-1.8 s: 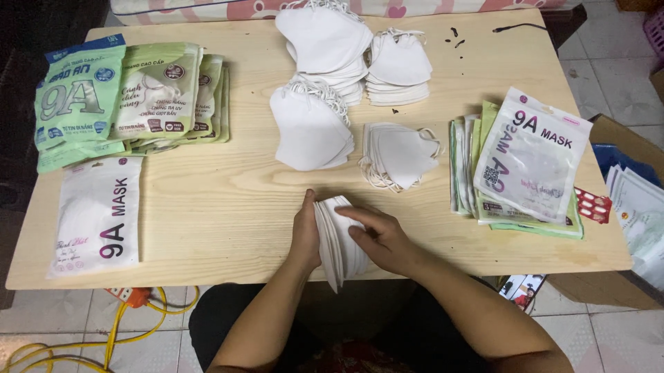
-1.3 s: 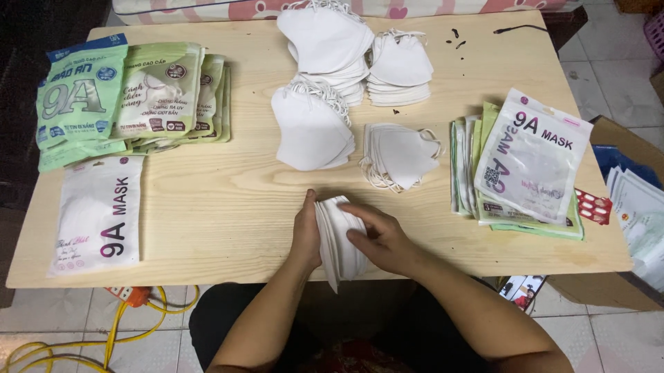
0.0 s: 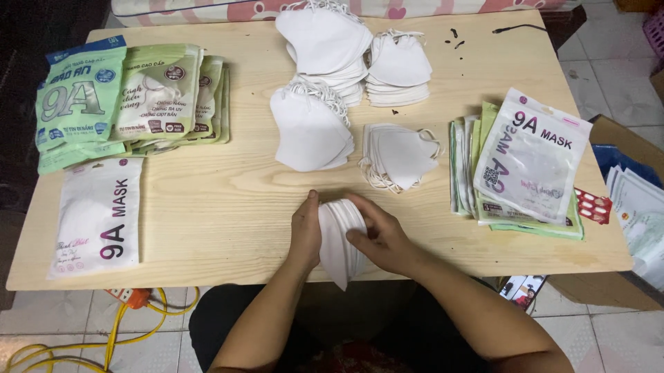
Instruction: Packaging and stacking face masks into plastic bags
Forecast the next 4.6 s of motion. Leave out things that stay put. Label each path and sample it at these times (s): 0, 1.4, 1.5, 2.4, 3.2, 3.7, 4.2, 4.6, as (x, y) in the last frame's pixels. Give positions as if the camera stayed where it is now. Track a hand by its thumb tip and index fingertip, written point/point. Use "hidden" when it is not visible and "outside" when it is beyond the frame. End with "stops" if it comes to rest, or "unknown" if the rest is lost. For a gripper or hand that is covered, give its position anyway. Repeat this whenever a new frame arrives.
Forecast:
stack of white face masks: (340, 238) (356, 206) (357, 206) (274, 172) (266, 170) (256, 169) (271, 173) (268, 174)
green mask bag: hidden hidden hidden hidden hidden (375, 184) (354, 196) (354, 196)
empty white 9A mask bag: (532, 153) (532, 153) (532, 153) (539, 157) (515, 153) (363, 250) (344, 248) (375, 231)
left hand: (315, 189)/(332, 198) (346, 227)/(343, 190) (340, 228)/(346, 199) (294, 200)/(290, 192) (285, 198)/(285, 184) (277, 201)/(275, 190) (285, 205)/(284, 188) (284, 204)/(283, 187)
right hand: (351, 237)/(346, 200) (362, 218)/(368, 175) (364, 216)/(369, 175) (493, 199)/(486, 190) (476, 196)/(479, 189) (331, 200)/(336, 200) (371, 213)/(383, 188) (423, 207)/(430, 198)

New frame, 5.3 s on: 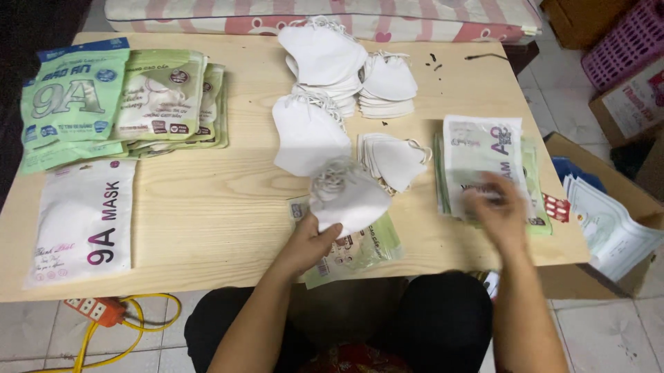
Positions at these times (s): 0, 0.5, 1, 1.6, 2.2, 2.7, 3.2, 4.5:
stack of white face masks: (348, 199) (418, 213) (442, 217) (360, 235) (358, 242) (357, 237) (319, 236) hidden
green mask bag: (351, 247) (339, 222) (335, 230) (308, 234) (309, 229) (317, 226) (326, 233) (365, 248)
empty white 9A mask bag: (483, 164) (538, 168) stops
left hand: (340, 224)/(338, 224) (369, 244)/(370, 228) (378, 220)/(373, 214) (356, 233)/(346, 227) (339, 236)/(339, 216) (350, 241)/(349, 219) (372, 268)/(372, 241) (332, 239)/(333, 228)
right hand: (466, 196)/(479, 175) (417, 215)/(426, 205) (442, 217)/(447, 201) (364, 234)/(361, 216) (357, 235)/(354, 220) (352, 236)/(355, 223) (342, 248)/(336, 241) (378, 247)/(380, 225)

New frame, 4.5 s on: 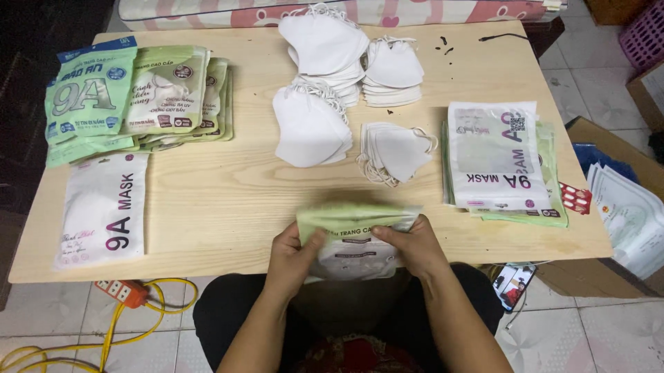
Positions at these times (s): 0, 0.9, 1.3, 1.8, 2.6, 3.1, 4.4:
green mask bag: (356, 240) (363, 239) (356, 233) (353, 208) (342, 198) (305, 165) (186, 185)
filled white 9A mask bag: (104, 210) (104, 210) (104, 210) (104, 210) (104, 210) (203, 140) (101, 190)
small bunch of white face masks: (399, 151) (399, 151) (399, 151) (399, 151) (399, 151) (399, 151) (391, 133)
left hand: (324, 231)/(325, 221) (302, 223)/(296, 206) (336, 244)/(334, 231) (341, 248)/(327, 217) (316, 192)/(279, 161) (249, 159)/(234, 146) (362, 200)/(363, 181)
right hand: (371, 240)/(374, 218) (384, 223)/(388, 207) (387, 207)/(390, 195) (338, 281)/(354, 235) (368, 232)/(369, 216) (317, 181)/(325, 171) (403, 182)/(404, 153)

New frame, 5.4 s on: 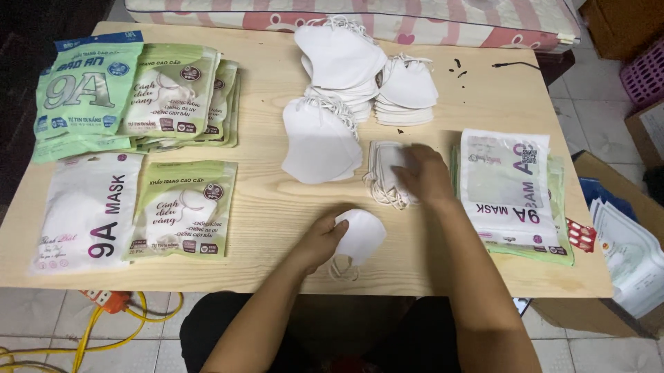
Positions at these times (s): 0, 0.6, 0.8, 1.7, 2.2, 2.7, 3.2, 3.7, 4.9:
small bunch of white face masks: (358, 234) (356, 234) (362, 234) (363, 235) (367, 240) (361, 228) (371, 227) (379, 225) (382, 222)
white face mask: hidden hidden hidden hidden (401, 176) (394, 203) (365, 233) hidden hidden
white face mask: hidden hidden hidden hidden hidden hidden hidden (395, 176) (372, 235)
left hand: (347, 219)/(354, 207) (344, 216)/(353, 210) (340, 218)/(349, 215) (340, 221)/(348, 218) (345, 222)/(353, 223) (333, 212)/(341, 210) stops
right hand: (396, 169)/(405, 149) (396, 190)/(401, 168) (398, 188)/(406, 165) (391, 201)/(385, 180) (399, 187)/(411, 166) (405, 187)/(406, 177) (363, 211)/(365, 203) (397, 179)/(406, 163) (367, 218)/(369, 217)

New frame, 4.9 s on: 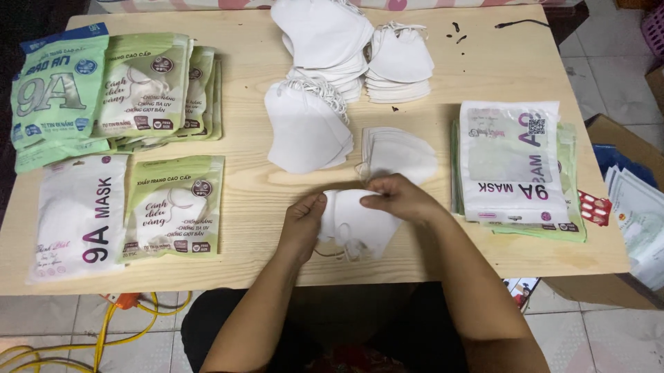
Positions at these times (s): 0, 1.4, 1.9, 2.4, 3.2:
white face mask: hidden (393, 157) (388, 174) (356, 214) hidden
right hand: (361, 203)/(363, 203) (393, 169)/(409, 138) (403, 155)/(408, 153) (352, 193)/(355, 188) (394, 164)/(409, 141)

